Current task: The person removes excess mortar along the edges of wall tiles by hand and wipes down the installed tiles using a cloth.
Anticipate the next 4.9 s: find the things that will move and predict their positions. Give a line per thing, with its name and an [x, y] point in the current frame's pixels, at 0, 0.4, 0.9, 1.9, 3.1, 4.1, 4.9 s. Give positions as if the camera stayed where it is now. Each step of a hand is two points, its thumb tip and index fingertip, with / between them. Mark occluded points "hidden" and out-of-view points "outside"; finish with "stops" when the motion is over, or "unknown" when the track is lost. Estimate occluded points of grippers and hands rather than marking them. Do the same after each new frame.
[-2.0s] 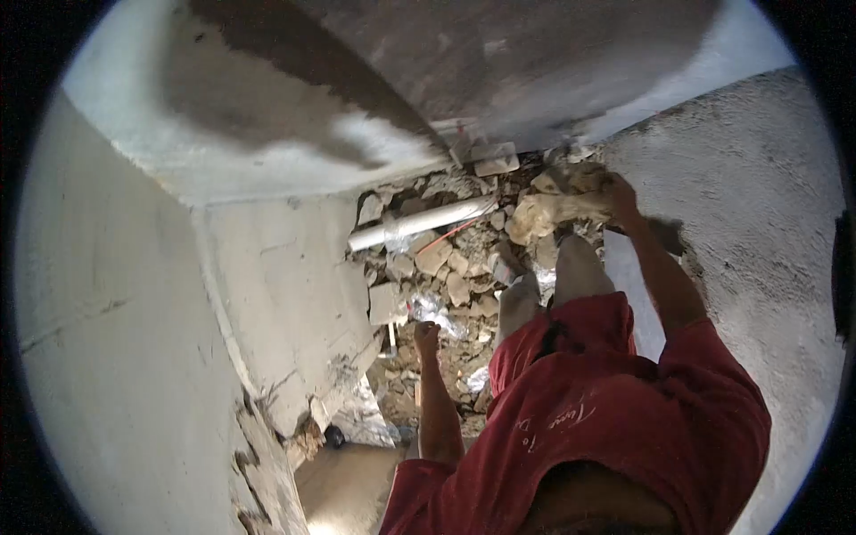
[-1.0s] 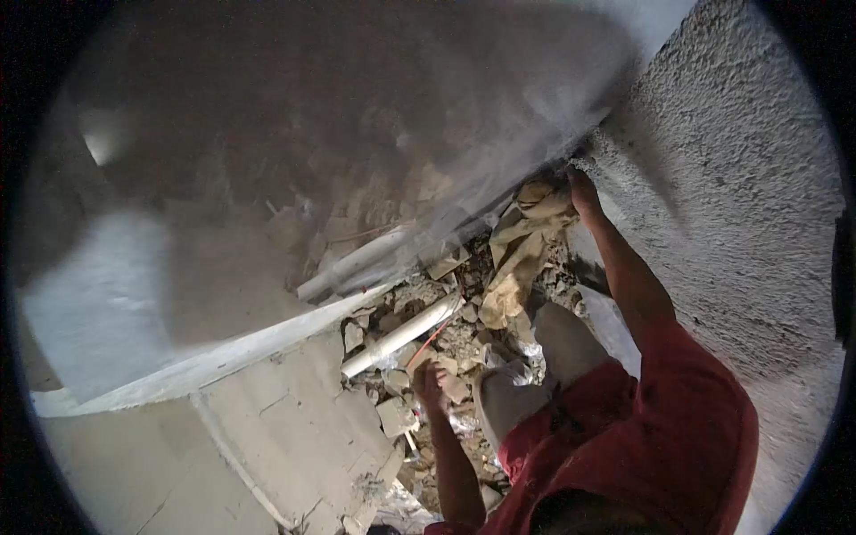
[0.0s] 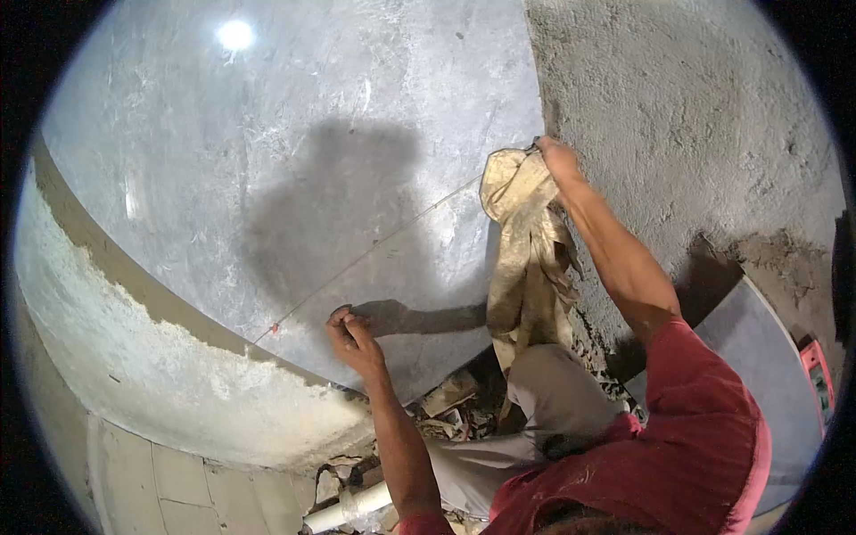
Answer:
dirty beige cloth: [526, 234] [526, 236] [524, 240] [522, 236] [524, 237] [477, 249] [365, 335]
left hand: [347, 316]/[348, 310] [348, 318]/[348, 314] [349, 320]/[349, 314] [351, 323]/[352, 318] [272, 325]/[287, 328] [274, 328]/[288, 329] [312, 427]/[323, 425]
right hand: [539, 141]/[530, 146] [537, 141]/[531, 149] [537, 142]/[531, 146] [539, 142]/[534, 147] [539, 147]/[535, 149] [452, 231]/[445, 203] [337, 317]/[314, 307]

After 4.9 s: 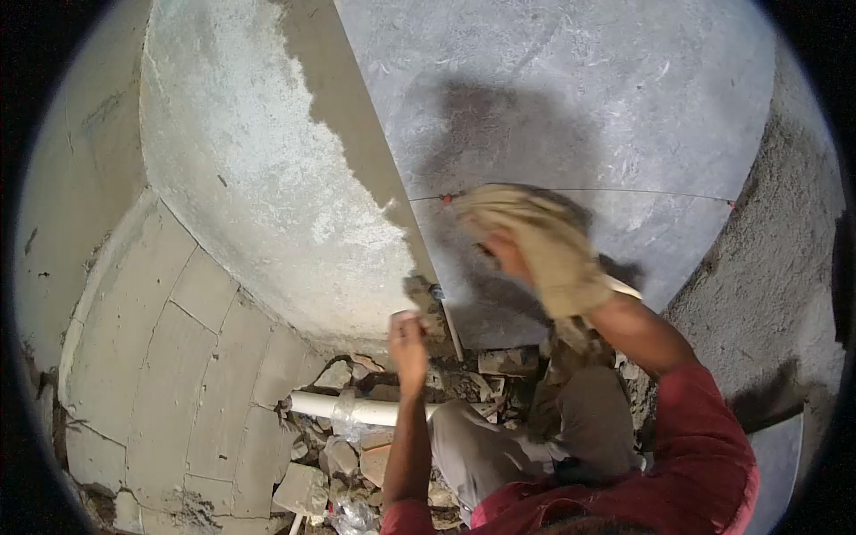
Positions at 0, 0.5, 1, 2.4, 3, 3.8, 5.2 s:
dirty beige cloth: [548, 261] [548, 256] [694, 278] [726, 248] [723, 246] [723, 248] [734, 164]
left hand: [407, 317]/[417, 321] [450, 327]/[454, 328] [409, 351]/[412, 354] [485, 282]/[479, 275] [475, 285]/[470, 278] [471, 300]/[469, 294] [437, 326]/[432, 319]
right hand: [533, 228]/[515, 204] [492, 236]/[483, 210] [670, 229]/[684, 201] [742, 228]/[758, 198] [746, 216]/[763, 188] [744, 235]/[756, 203] [748, 60]/[759, 40]

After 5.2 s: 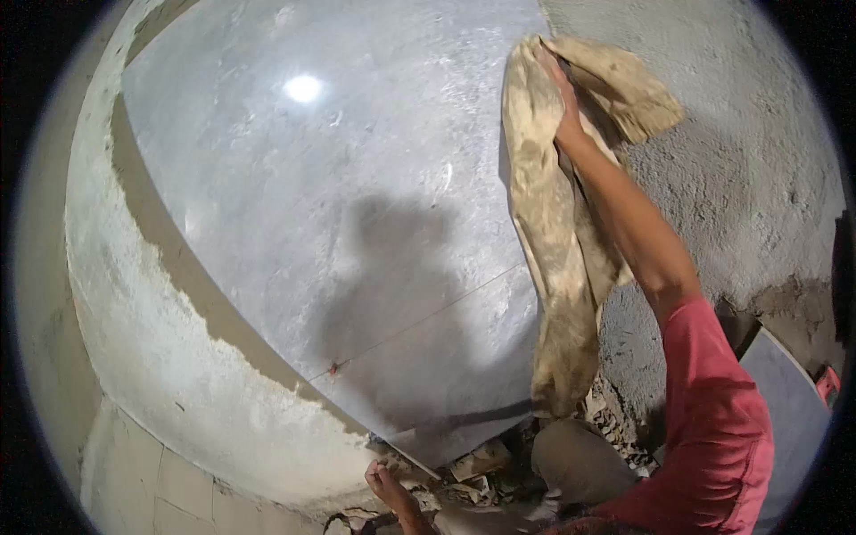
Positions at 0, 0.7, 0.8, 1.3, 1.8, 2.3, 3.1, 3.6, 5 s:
dirty beige cloth: [556, 201] [559, 180] [551, 173] [510, 232] [456, 255] [419, 270] [355, 331] [357, 280] [457, 369]
left hand: [380, 465]/[376, 461] [378, 476]/[376, 471] [378, 478]/[375, 473] [378, 473]/[376, 469] [378, 481]/[378, 478] [370, 462]/[370, 457] [378, 454]/[378, 448] [390, 457]/[388, 449] [390, 505]/[389, 501]
right hand: [526, 93]/[530, 60] [501, 30]/outside [492, 26]/outside [448, 144]/[431, 120] [392, 185]/[385, 152] [383, 192]/[380, 188] [269, 273]/[247, 268] [278, 184]/[259, 172] [438, 348]/[422, 342]

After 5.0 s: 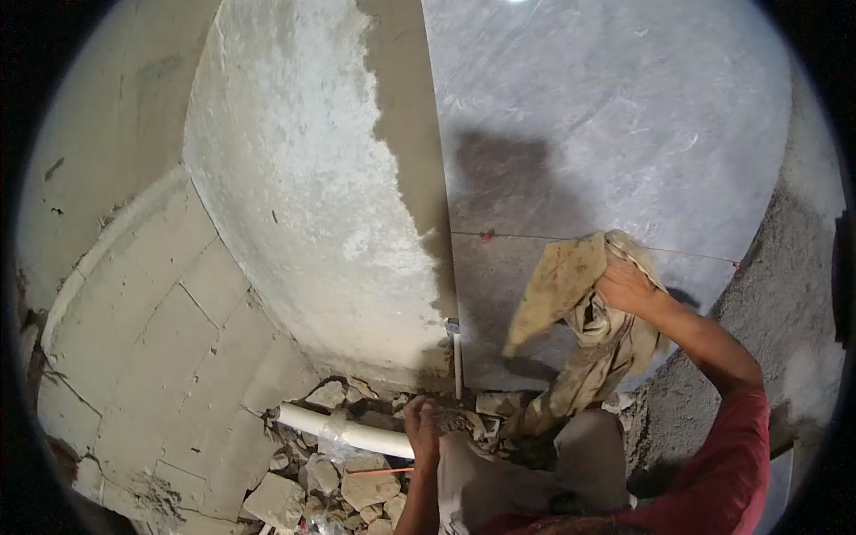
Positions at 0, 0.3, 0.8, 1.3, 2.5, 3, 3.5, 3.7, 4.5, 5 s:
dirty beige cloth: [588, 308] [545, 302] [530, 292] [511, 326] [524, 324] [555, 314] [543, 315] [520, 351] [485, 356] [492, 414]
left hand: [432, 401]/[431, 395] [475, 368]/[473, 360] [503, 358]/[500, 346] [499, 344]/[481, 323] [435, 402]/[422, 385] [510, 269]/[479, 236] [506, 262]/[472, 234] [494, 276]/[462, 249] [485, 358]/[480, 342] [491, 399]/[480, 397]
right hand: [585, 278]/[573, 263] [547, 277]/[531, 264] [526, 259]/[516, 250] [494, 317]/[482, 303] [525, 305]/[514, 287] [570, 293]/[559, 276] [542, 306]/[535, 289] [494, 338]/[488, 331] [477, 340]/[472, 328] [502, 403]/[493, 381]

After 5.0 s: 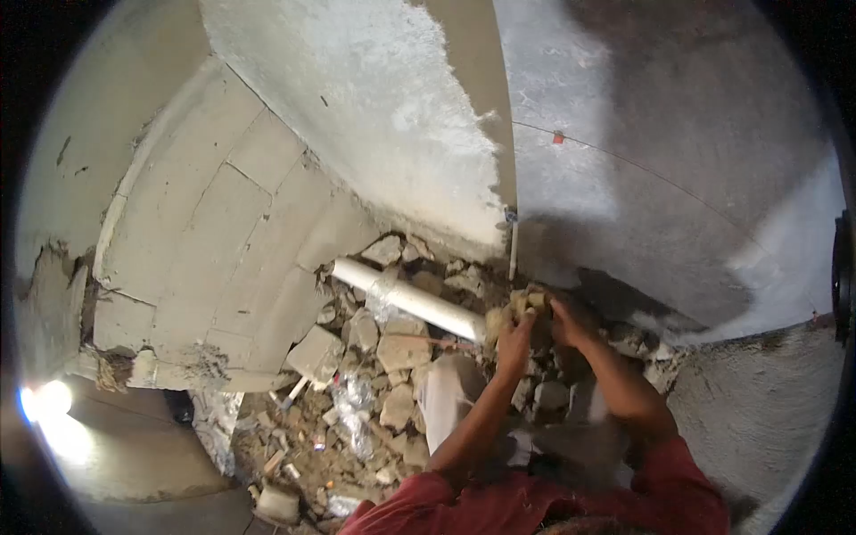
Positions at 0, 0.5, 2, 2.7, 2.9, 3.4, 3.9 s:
dirty beige cloth: [528, 321] [569, 364] [525, 396] hidden hidden hidden hidden
left hand: [526, 313]/[518, 303] [370, 438]/[373, 433] outside outside outside unknown
right hand: [539, 317]/[538, 289] [620, 365]/[599, 369] [566, 433]/[575, 426] [244, 501]/[249, 494] [203, 520]/[209, 518] unknown

